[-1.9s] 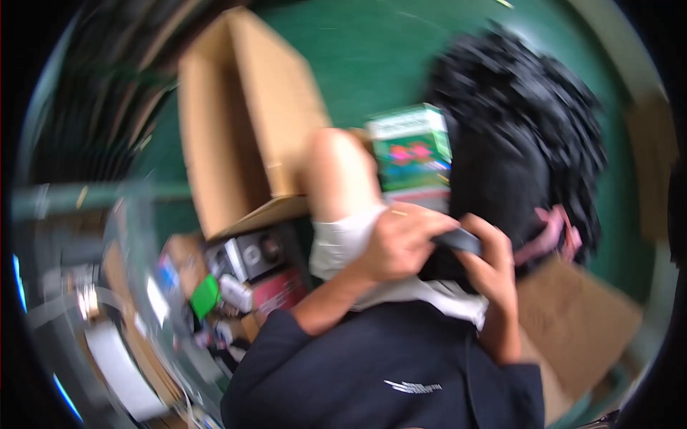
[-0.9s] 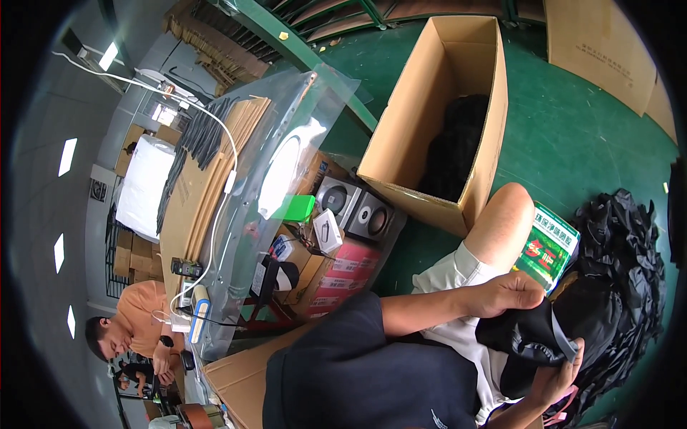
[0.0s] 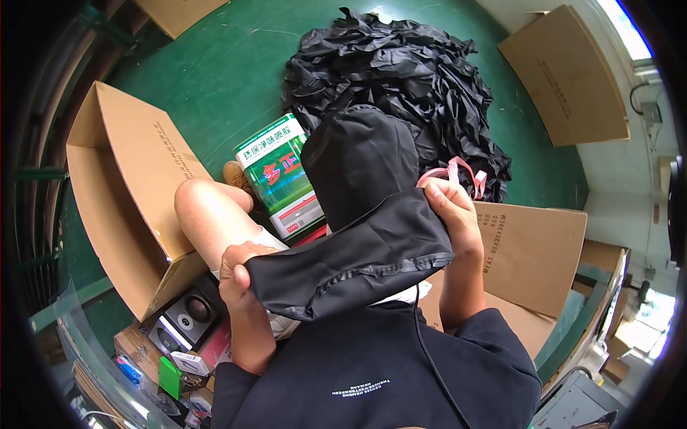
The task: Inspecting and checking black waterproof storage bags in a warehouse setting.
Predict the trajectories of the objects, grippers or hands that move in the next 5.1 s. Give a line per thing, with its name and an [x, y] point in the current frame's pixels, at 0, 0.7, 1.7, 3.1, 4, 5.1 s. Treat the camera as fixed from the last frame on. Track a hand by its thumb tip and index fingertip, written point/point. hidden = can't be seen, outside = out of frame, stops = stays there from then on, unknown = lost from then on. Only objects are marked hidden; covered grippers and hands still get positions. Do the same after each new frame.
black fabric storage bag: [354, 263] [338, 269] [401, 167] [434, 184] [388, 133] [388, 133]
left hand: [231, 276]/[266, 284] [301, 276]/[314, 265] [293, 168]/[312, 160] [293, 188]/[296, 184] [264, 188]/[272, 189] [431, 195]/[419, 146]
right hand: [426, 186]/[423, 205] [424, 248]/[410, 224] [438, 128]/[430, 127] [389, 184]/[399, 183] [446, 204]/[448, 201] [497, 193]/[517, 174]

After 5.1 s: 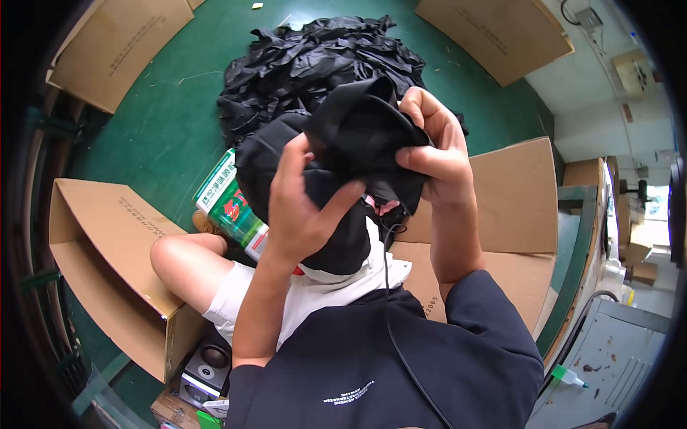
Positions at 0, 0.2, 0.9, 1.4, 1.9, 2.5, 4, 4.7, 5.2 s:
black fabric storage bag: [365, 139] [353, 138] [296, 179] [309, 211] [264, 228] [294, 220] [306, 192] stops
left hand: [347, 181]/[318, 140] [286, 136]/[292, 133] [133, 225]/[179, 188] [235, 216]/[252, 178] [174, 254]/[201, 223] [181, 236]/[212, 197] [239, 188]/[248, 185] [224, 222]/[233, 220] [217, 231]/[226, 229]
right hand: [408, 153]/[427, 125] [438, 149]/[434, 120] [435, 91]/[416, 78] [406, 127]/[385, 121] [354, 143]/[337, 129] [406, 150]/[392, 152] [344, 134]/[347, 132] [404, 199]/[402, 199] [391, 245]/[381, 244]

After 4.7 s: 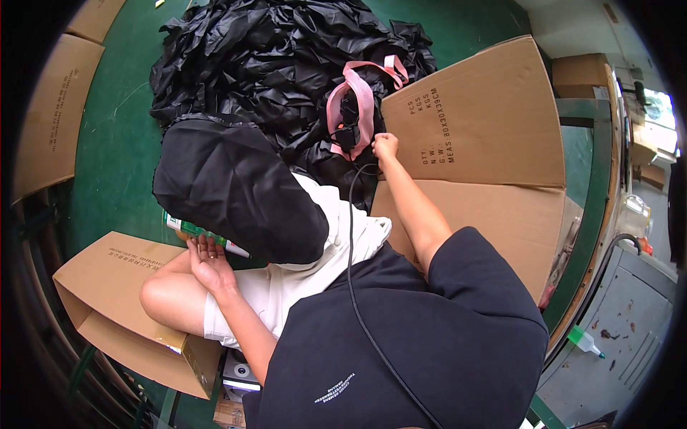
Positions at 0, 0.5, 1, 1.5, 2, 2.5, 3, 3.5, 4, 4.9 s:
black fabric storage bag: hidden hidden hidden [389, 199] [296, 60] [228, 178] [244, 175] [214, 232] [233, 235] [250, 212]
left hand: [188, 241]/[198, 233] [188, 250]/[196, 244] [193, 247]/[198, 240] [194, 241]/[198, 234] [178, 250]/[182, 246] [188, 208]/[184, 201] [158, 171]/[150, 163] [113, 259]/[124, 236] [191, 290]/[192, 246] [220, 267]/[218, 245]
right hand: [376, 136]/[374, 136] [380, 185]/[369, 186] [333, 170]/[336, 162] [390, 180]/[387, 183] [357, 103]/[301, 92] [258, 266]/[241, 249] [259, 82]/[253, 75] [238, 89]/[219, 99] [216, 144]/[214, 160] [263, 126]/[251, 124]

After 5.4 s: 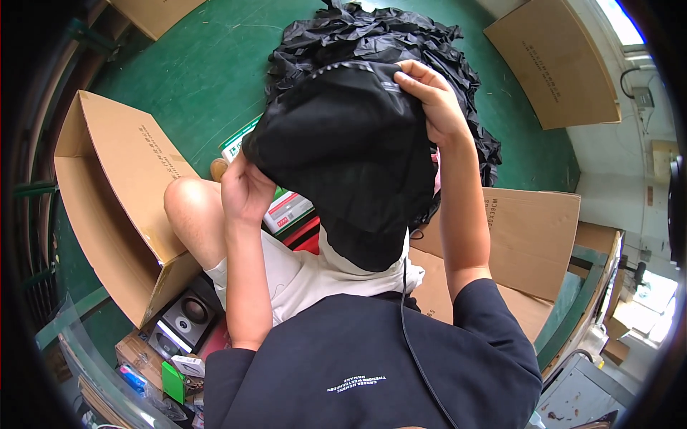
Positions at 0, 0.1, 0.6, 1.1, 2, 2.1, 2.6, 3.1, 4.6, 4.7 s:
black fabric storage bag: [346, 145] [343, 145] [352, 175] [355, 178] [345, 175] stops
black fabric storage bag: hidden hidden hidden hidden hidden hidden hidden hidden [290, 258] [308, 263]
left hand: [246, 147]/[257, 131] [251, 135]/[262, 121] [280, 137]/[276, 127] [286, 156]/[283, 150] [340, 179]/[316, 149] [376, 197]/[365, 155] [382, 209]/[370, 164] [382, 209]/[372, 165] [277, 228]/[301, 179] [288, 242]/[302, 183]
right hand: [402, 72]/[394, 71] [388, 78]/[383, 76] [407, 124]/[406, 115] [419, 151]/[419, 146] [392, 165]/[391, 163] [419, 155]/[410, 160] [405, 184]/[403, 185] [375, 196]/[378, 190] [345, 249]/[343, 193] [343, 244]/[343, 193]

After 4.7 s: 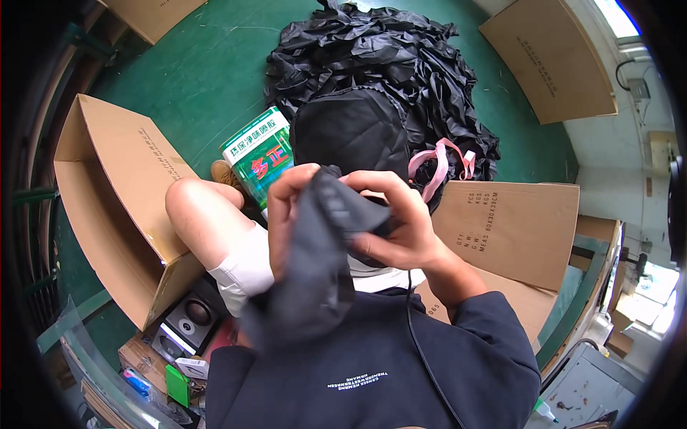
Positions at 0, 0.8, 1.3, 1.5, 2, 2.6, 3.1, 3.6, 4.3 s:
black fabric storage bag: [311, 257] [328, 265] [245, 276] [220, 274] [242, 243] [350, 160] [352, 176] [391, 154] [333, 143]
left hand: [291, 236]/[303, 179] [292, 183]/[333, 135] [286, 237]/[299, 237] [289, 229]/[297, 239] [265, 220]/[290, 208] [260, 112]/[278, 102] [293, 157]/[305, 156] [307, 202]/[295, 185] [387, 222]/[373, 184]
right hand: [345, 237]/[343, 187] [446, 266]/[431, 256] [474, 184]/[436, 176] [460, 228]/[376, 200] [459, 226]/[439, 205] [410, 76]/[398, 73] [390, 113]/[385, 117] [396, 162]/[403, 147] [418, 136]/[418, 139]

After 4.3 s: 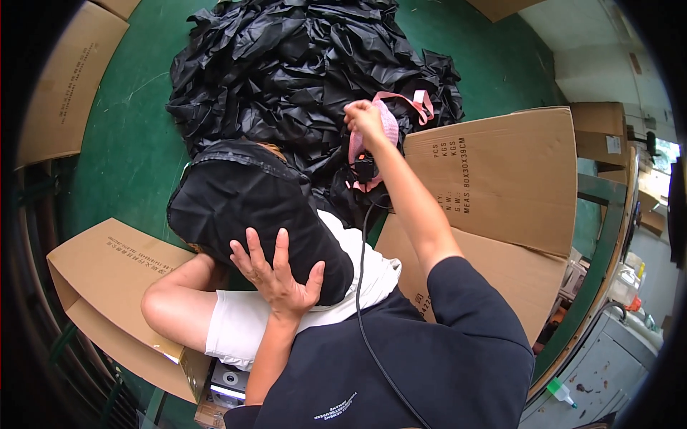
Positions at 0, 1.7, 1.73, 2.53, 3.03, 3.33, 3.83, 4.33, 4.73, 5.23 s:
black fabric storage bag: hidden [232, 304] [230, 304] [232, 365] [225, 322] [232, 344] [240, 303] [221, 334] [227, 323] [255, 255]
left hand: [319, 261]/[283, 231] [185, 313]/[195, 300] [177, 320]/[188, 307] [208, 342]/[196, 342] [164, 316]/[169, 302] [170, 324]/[178, 317] [204, 299]/[201, 290] [174, 353]/[176, 334] [169, 360]/[177, 323] [184, 259]/[187, 244]
right hand: [348, 107]/[350, 109] [383, 126]/[327, 105] [355, 139]/[302, 105] [243, 370]/[215, 376] [236, 282]/[217, 273] [246, 314]/[211, 305] [231, 273]/[218, 282] [253, 262]/[229, 267] [300, 220]/[247, 240] [259, 151]/[250, 148]

